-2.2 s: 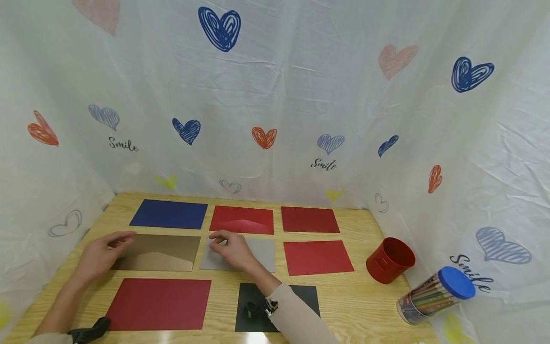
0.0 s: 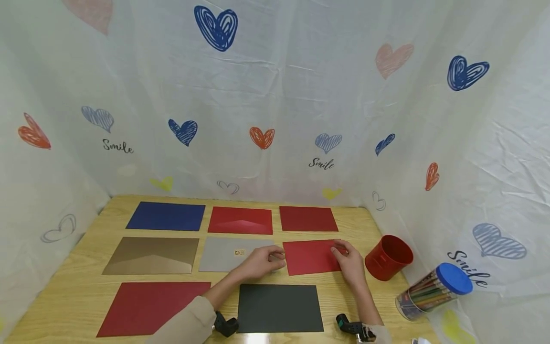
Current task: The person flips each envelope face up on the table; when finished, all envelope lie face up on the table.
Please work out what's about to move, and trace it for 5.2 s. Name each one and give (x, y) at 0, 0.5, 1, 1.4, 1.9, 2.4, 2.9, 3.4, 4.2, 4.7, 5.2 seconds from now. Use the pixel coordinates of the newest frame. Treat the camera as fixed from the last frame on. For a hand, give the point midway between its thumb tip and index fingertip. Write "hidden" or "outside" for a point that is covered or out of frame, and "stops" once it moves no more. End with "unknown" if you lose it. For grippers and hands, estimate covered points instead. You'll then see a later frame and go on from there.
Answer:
bright red envelope: (315, 257) (315, 257) (315, 257) (316, 256) (309, 250) (307, 249) (302, 244) (300, 241) (307, 243) (308, 247) (308, 250)
left hand: (282, 261) (285, 259) (285, 259) (284, 256) (277, 250) (274, 249) (264, 244) (264, 245) (272, 246) stops
right hand: (331, 246) (339, 249) (341, 250) (341, 250) (339, 247) (337, 246) (336, 243) (335, 242) (338, 243) (340, 246) (339, 251)

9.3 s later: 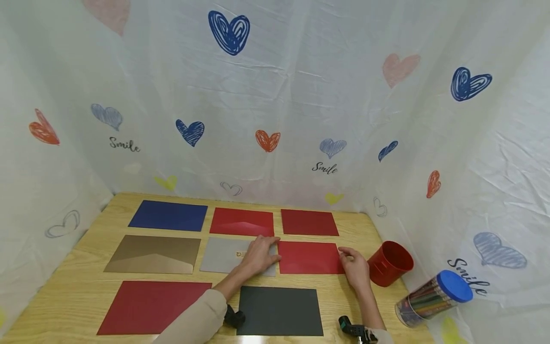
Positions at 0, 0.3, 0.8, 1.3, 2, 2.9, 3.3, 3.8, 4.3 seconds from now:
left hand: (278, 250) (283, 245) (285, 230) (285, 231) (283, 228) (279, 224) (273, 222) (269, 224) (269, 232)
right hand: (339, 254) (338, 243) (336, 232) (336, 232) (341, 230) (341, 219) (339, 217) stops

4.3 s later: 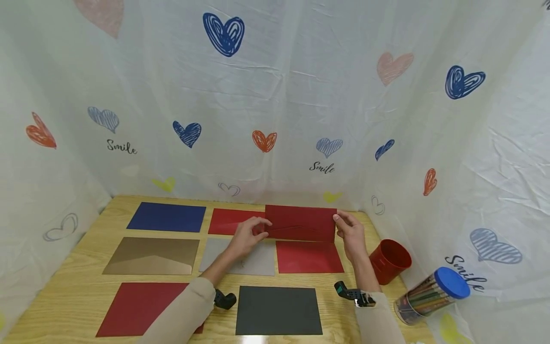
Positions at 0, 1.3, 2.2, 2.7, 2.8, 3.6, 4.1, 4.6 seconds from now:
left hand: (267, 232) (276, 229) (277, 232) (276, 233) (276, 233) (276, 234) (274, 227) (256, 229)
right hand: (334, 216) (333, 226) (330, 233) (330, 234) (330, 234) (330, 235) (330, 231) (313, 233)

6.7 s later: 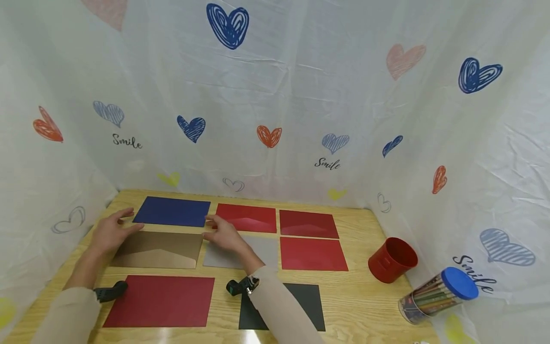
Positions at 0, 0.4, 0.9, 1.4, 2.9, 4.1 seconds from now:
left hand: (132, 218) (129, 218) (129, 218) (124, 218) (121, 209) (117, 206)
right hand: (199, 227) (197, 226) (196, 228) (195, 222) (201, 214) (201, 210)

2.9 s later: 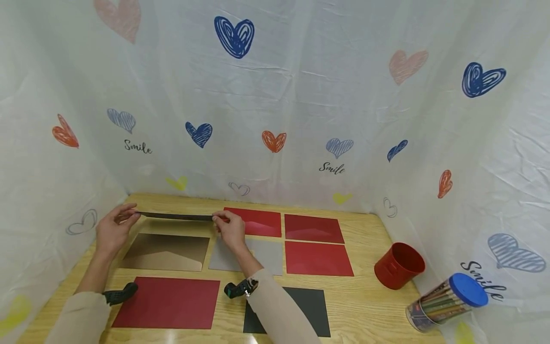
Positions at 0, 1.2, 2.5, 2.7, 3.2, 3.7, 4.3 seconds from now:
left hand: (131, 211) (127, 208) (149, 218) (148, 218) (148, 221) (147, 220) (144, 223)

